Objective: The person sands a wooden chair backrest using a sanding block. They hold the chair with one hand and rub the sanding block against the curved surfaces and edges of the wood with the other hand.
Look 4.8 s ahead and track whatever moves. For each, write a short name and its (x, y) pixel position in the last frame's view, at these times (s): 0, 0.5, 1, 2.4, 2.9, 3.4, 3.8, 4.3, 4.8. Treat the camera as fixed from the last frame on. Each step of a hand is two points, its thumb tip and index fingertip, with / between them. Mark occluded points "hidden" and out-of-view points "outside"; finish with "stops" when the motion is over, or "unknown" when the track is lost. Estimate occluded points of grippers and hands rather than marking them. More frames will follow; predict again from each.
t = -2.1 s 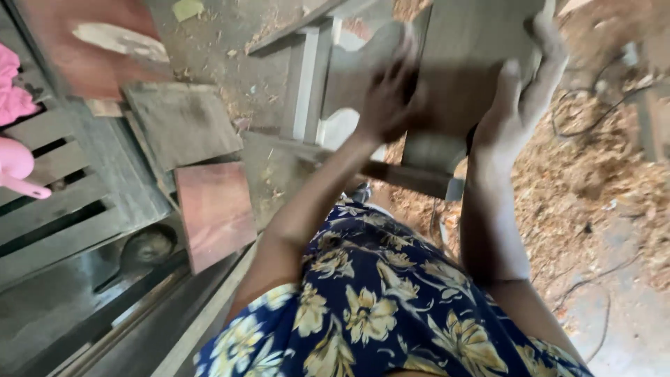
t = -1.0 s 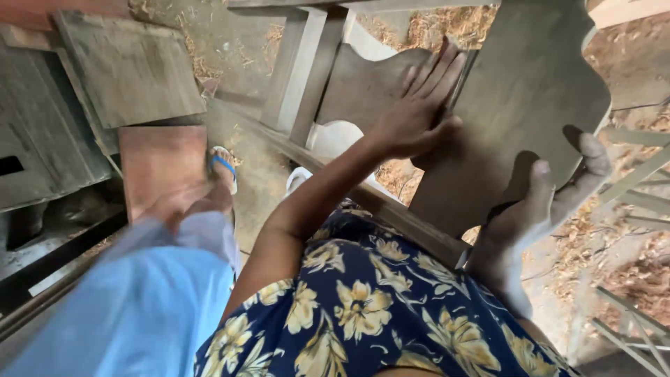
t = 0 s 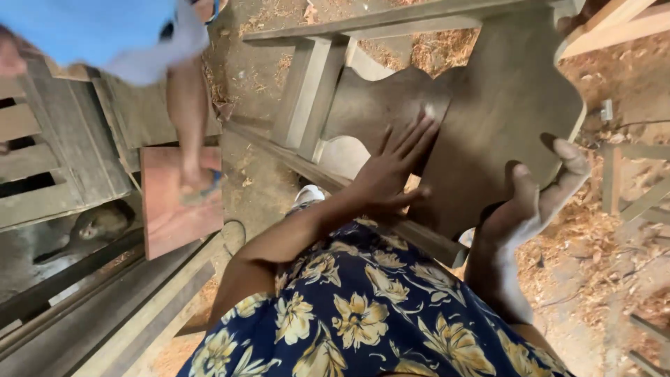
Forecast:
wooden chair with carved backrest: (440, 136) (436, 127) (433, 125) (434, 119) (445, 120) (463, 112) (470, 112) (486, 122) (525, 132)
small sanding block: (419, 136) (432, 101) (428, 99) (411, 100) hidden hidden hidden (427, 143) hidden
left hand: (436, 183)/(437, 120) (445, 149)/(448, 85) (442, 153)/(440, 91) (429, 127)/(422, 84) (427, 146)/(436, 100) (417, 127)/(441, 87) (407, 146)/(426, 85) (419, 160)/(427, 112) (397, 145)/(405, 139)
right hand: (515, 176)/(553, 147) (511, 175)/(546, 147) (509, 175)/(542, 146) (505, 173)/(541, 144) (505, 162)/(542, 148) (503, 162)/(525, 138) (498, 154)/(521, 131) (517, 161)/(544, 141) (529, 160)/(562, 133)

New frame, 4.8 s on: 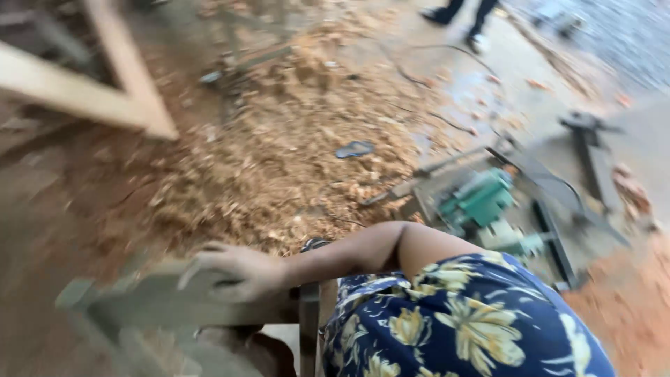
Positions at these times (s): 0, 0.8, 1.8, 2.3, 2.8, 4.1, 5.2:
wooden chair with carved backrest: (188, 319) (184, 330) (197, 362) (206, 369) (210, 364) outside outside
small sanding block: hidden hidden hidden (241, 368) (256, 368) hidden (245, 360)
left hand: (257, 332)/(251, 323) (257, 325)/(224, 315) (251, 349)/(203, 344) outside/(208, 359) outside/(218, 353) outside/(223, 370) (256, 342)/(213, 361)
right hand: (218, 288)/(184, 286) (226, 293)/(191, 285) (213, 336)/(187, 317) (215, 338)/(187, 326) (223, 324)/(187, 319) (208, 368)/(188, 345) (221, 374)/(189, 371)

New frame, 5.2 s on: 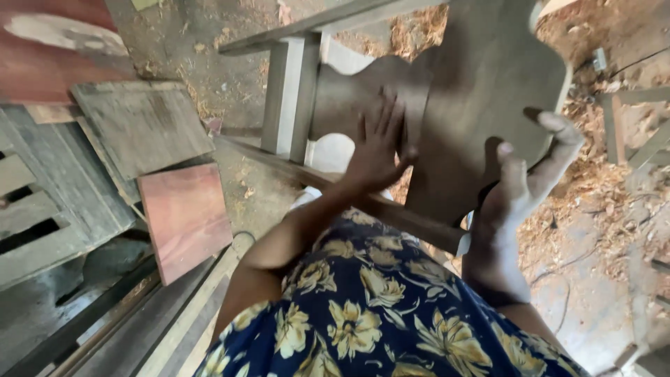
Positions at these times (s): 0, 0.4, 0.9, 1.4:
small sanding block: (396, 128) (395, 116) (414, 112) (414, 109)
left hand: (416, 143)/(399, 93) (413, 138)/(404, 87) (422, 152)/(420, 101) (438, 163)/(431, 103)

